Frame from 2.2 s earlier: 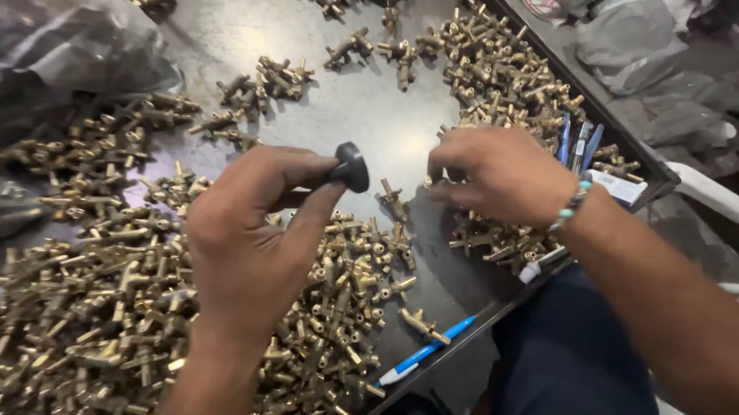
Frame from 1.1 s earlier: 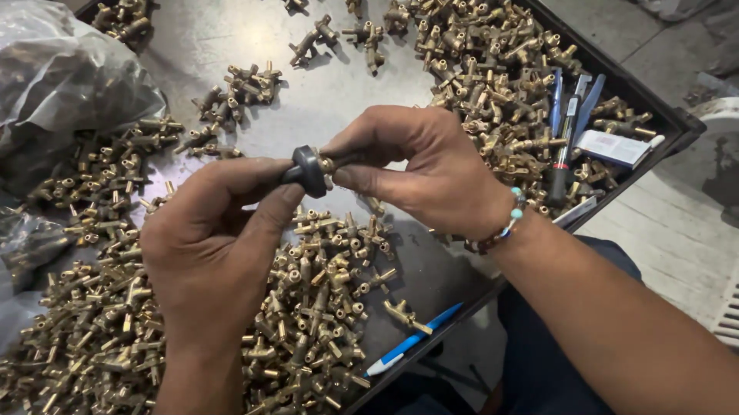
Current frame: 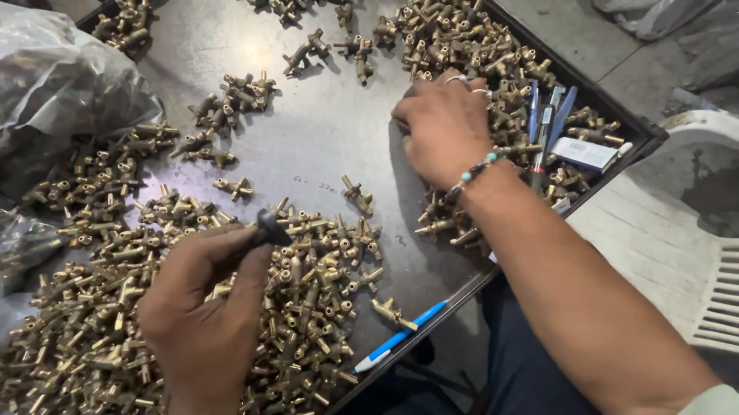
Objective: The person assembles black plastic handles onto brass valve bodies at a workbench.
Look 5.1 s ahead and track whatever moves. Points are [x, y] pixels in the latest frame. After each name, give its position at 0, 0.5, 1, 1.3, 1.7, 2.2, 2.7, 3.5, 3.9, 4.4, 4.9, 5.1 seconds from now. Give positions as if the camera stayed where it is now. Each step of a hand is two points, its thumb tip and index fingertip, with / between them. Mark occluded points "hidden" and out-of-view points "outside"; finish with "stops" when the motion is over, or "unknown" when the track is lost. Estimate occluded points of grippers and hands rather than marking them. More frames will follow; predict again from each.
black plastic knob: [270, 228] [316, 206] [324, 193] [325, 189] [308, 207] [274, 213] [267, 230] [298, 238] [244, 240] [305, 238] [321, 237] [323, 229]
brass valve body: hidden [353, 134] [389, 127] [347, 167] [337, 160] [308, 204] [294, 222] [321, 227] hidden hidden hidden hidden
brass valve body: hidden hidden hidden hidden hidden hidden hidden hidden hidden hidden [394, 160] [358, 215]
left hand: [263, 248]/[249, 230] [308, 227]/[294, 207] [315, 212]/[302, 196] [316, 208]/[304, 194] [298, 223]/[284, 211] [263, 235]/[251, 230] [259, 240]/[241, 243] [287, 252]/[271, 244] [239, 263]/[223, 258] [301, 255]/[283, 239] [316, 255]/[300, 238] [317, 248]/[305, 229]
right hand: [418, 139]/[404, 121] [367, 110]/[351, 108] [394, 81]/[380, 116] [345, 169]/[336, 152] [340, 141]/[331, 144] [308, 212]/[310, 206] [308, 221]/[304, 210] [328, 217]/[323, 220] [326, 243]/[290, 198] [457, 140]/[456, 108] [408, 172]/[398, 158] [375, 222]/[361, 207]

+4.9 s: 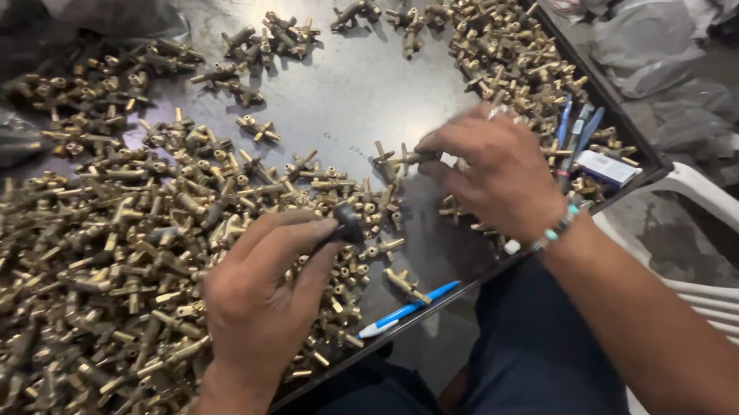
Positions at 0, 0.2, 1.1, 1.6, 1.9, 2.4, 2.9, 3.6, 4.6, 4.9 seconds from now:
black plastic knob: [346, 224] [351, 216] [350, 244] [256, 241] [283, 231] [352, 225] [361, 236] [325, 228] [352, 236] [355, 239]
brass valve body: [416, 158] [380, 207] [372, 241] hidden hidden hidden hidden hidden hidden hidden
brass valve body: hidden hidden [447, 145] [436, 133] [391, 185] [382, 214] [384, 231] hidden hidden hidden
brass valve body: hidden hidden hidden hidden hidden hidden hidden [455, 212] [374, 233] [377, 236]
left hand: [336, 242]/[325, 221] [340, 234]/[333, 212] [332, 262]/[334, 239] [241, 262]/[232, 233] [267, 247]/[258, 225] [332, 240]/[326, 218] [346, 256]/[343, 232] [312, 250]/[303, 230] [333, 248]/[329, 234] [336, 254]/[333, 230]
right hand: [427, 173]/[421, 157] [396, 217]/[384, 199] [382, 244]/[368, 242] [433, 146]/[438, 134] [404, 176]/[400, 172] [393, 223]/[385, 208] [389, 227]/[376, 228] [463, 219]/[465, 198] [380, 248]/[375, 226] [381, 244]/[380, 250]

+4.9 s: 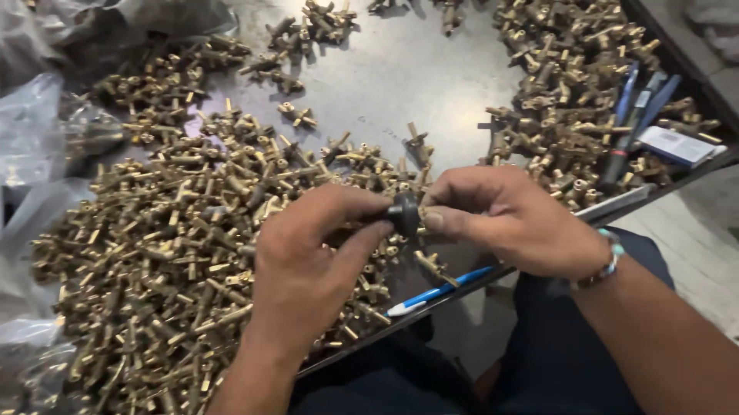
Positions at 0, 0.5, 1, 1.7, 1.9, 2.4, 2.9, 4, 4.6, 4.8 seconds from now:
black plastic knob: [405, 214] [367, 208] [403, 222] [433, 188] [435, 190] [425, 186] [410, 204] [339, 189] [419, 202] [426, 192]
brass valve body: [428, 214] [415, 201] hidden hidden hidden hidden hidden hidden hidden hidden
brass valve body: hidden hidden [485, 167] [448, 188] [451, 194] [445, 191] [435, 199] hidden hidden hidden
brass valve body: hidden hidden hidden hidden hidden hidden hidden [477, 207] [462, 180] [453, 186]
left hand: [386, 227]/[384, 204] [351, 227]/[345, 206] [385, 238]/[383, 217] [416, 204]/[414, 183] [419, 205]/[416, 183] [409, 201]/[405, 178] [388, 204]/[393, 195] [333, 212]/[319, 201] [405, 220]/[396, 199] [412, 212]/[405, 189]
right hand: [432, 222]/[430, 228] [468, 194]/[458, 145] [499, 170]/[494, 153] [450, 200]/[449, 184] [447, 202]/[440, 184] [454, 202]/[442, 185] [442, 217]/[441, 190] [497, 196]/[472, 185] [477, 182]/[459, 173] [470, 177]/[456, 190]

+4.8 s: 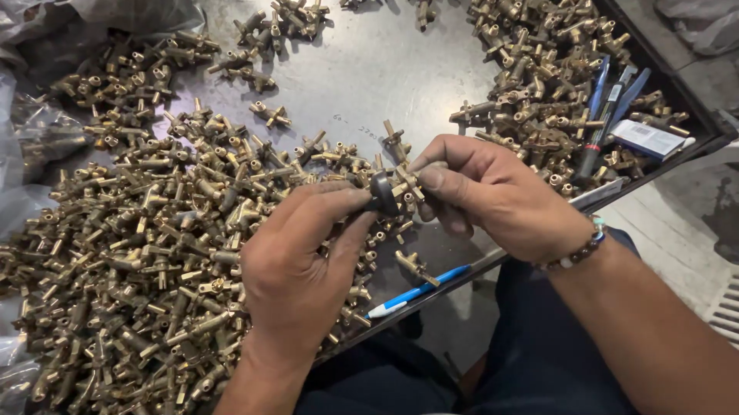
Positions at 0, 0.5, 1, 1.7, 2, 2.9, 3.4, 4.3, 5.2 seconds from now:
black plastic knob: [382, 194] [377, 209] [328, 213] [240, 225] [259, 219] [323, 169] [328, 171] [325, 210] [258, 203]
brass valve body: [412, 186] [405, 201] [359, 203] hidden hidden hidden hidden hidden hidden
brass valve body: [473, 112] [473, 112] [473, 112] [472, 105] [406, 95] [352, 167] [357, 167] [355, 205] hidden
left hand: [369, 215]/[360, 191] [359, 217]/[361, 205] [316, 231]/[305, 211] [227, 241]/[214, 222] [242, 234]/[232, 214] [303, 185]/[294, 166] [313, 189]/[305, 166] [307, 226]/[298, 200] [248, 221]/[232, 205]
right hand: [428, 176]/[416, 189] [411, 216]/[398, 202] [379, 211]/[357, 207] [483, 117]/[492, 94] [410, 114]/[405, 107] [367, 183]/[353, 175] [370, 183]/[360, 172] [358, 207]/[350, 213] [435, 139]/[433, 104]

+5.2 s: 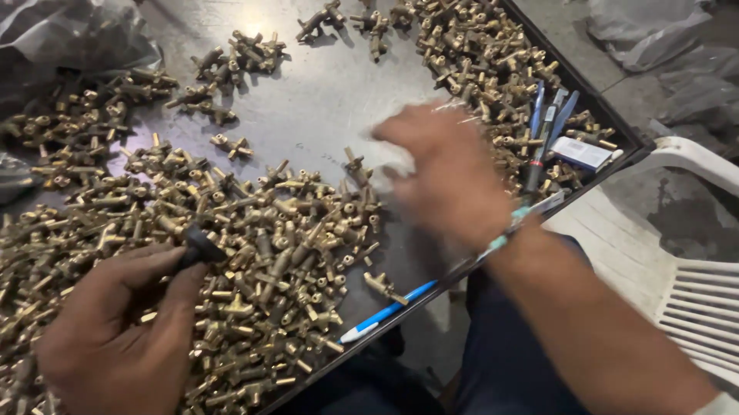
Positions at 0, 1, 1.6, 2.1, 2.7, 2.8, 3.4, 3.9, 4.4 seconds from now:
black plastic knob: [202, 247] [284, 227] [199, 214] [224, 220] [198, 218] [205, 220] [398, 230] [268, 360] [236, 347]
brass valve body: hidden [354, 144] [229, 202] [243, 218] [270, 212] [270, 212] [270, 212] hidden hidden
large heap of brass valves: [156, 282] [156, 282] [156, 282] [156, 282] [156, 282] [156, 282] [156, 282] [118, 303] [102, 296]
left hand: [192, 266]/[175, 252] [273, 248]/[257, 230] [195, 239]/[168, 220] [205, 234]/[204, 214] [194, 238]/[172, 225] [199, 241]/[175, 230] [376, 253]/[376, 231] [264, 368]/[244, 368] [243, 361]/[213, 362]
right hand: [374, 170]/[369, 138] [369, 145]/[363, 137] [252, 197]/[254, 212] [258, 223]/[242, 208] [285, 190]/[277, 144] [365, 131]/[364, 79] [399, 161]/[415, 81] [318, 334]/[237, 212] [224, 331]/[164, 211]

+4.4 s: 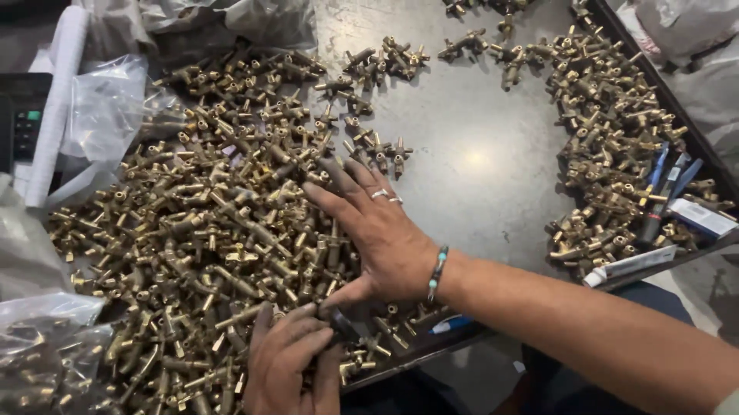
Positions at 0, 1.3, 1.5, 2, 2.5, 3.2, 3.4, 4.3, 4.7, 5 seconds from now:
black plastic knob: [338, 324] [343, 308] [344, 309] [361, 319] [364, 314] [381, 185] [400, 169] [413, 196] [291, 201] [368, 214]
large heap of brass valves: [219, 248] [239, 220] stops
handful of brass valves: [610, 150] [610, 126] [560, 162] [530, 201] [521, 224] stops
brass valve body: hidden hidden hidden [478, 157] [457, 142] [410, 179] [419, 169] [423, 193] hidden hidden
brass valve body: hidden hidden hidden hidden hidden hidden hidden hidden [457, 203] [441, 198]
left hand: [337, 339]/[322, 332] [319, 331]/[325, 312] [326, 334]/[329, 312] [350, 342]/[341, 323] [359, 332]/[352, 317] [363, 205]/[354, 184] [384, 188]/[376, 166] [393, 212]/[393, 188] [283, 219]/[270, 201] [353, 232]/[351, 210]
right hand: [325, 307]/[310, 185] [559, 134]/[581, 102] [507, 171]/[522, 129] [485, 186]/[489, 159] [452, 145]/[465, 136] [430, 187]/[417, 167] [439, 177]/[428, 162] [432, 187]/[421, 193] [465, 158]/[461, 135] [439, 201]/[448, 186]

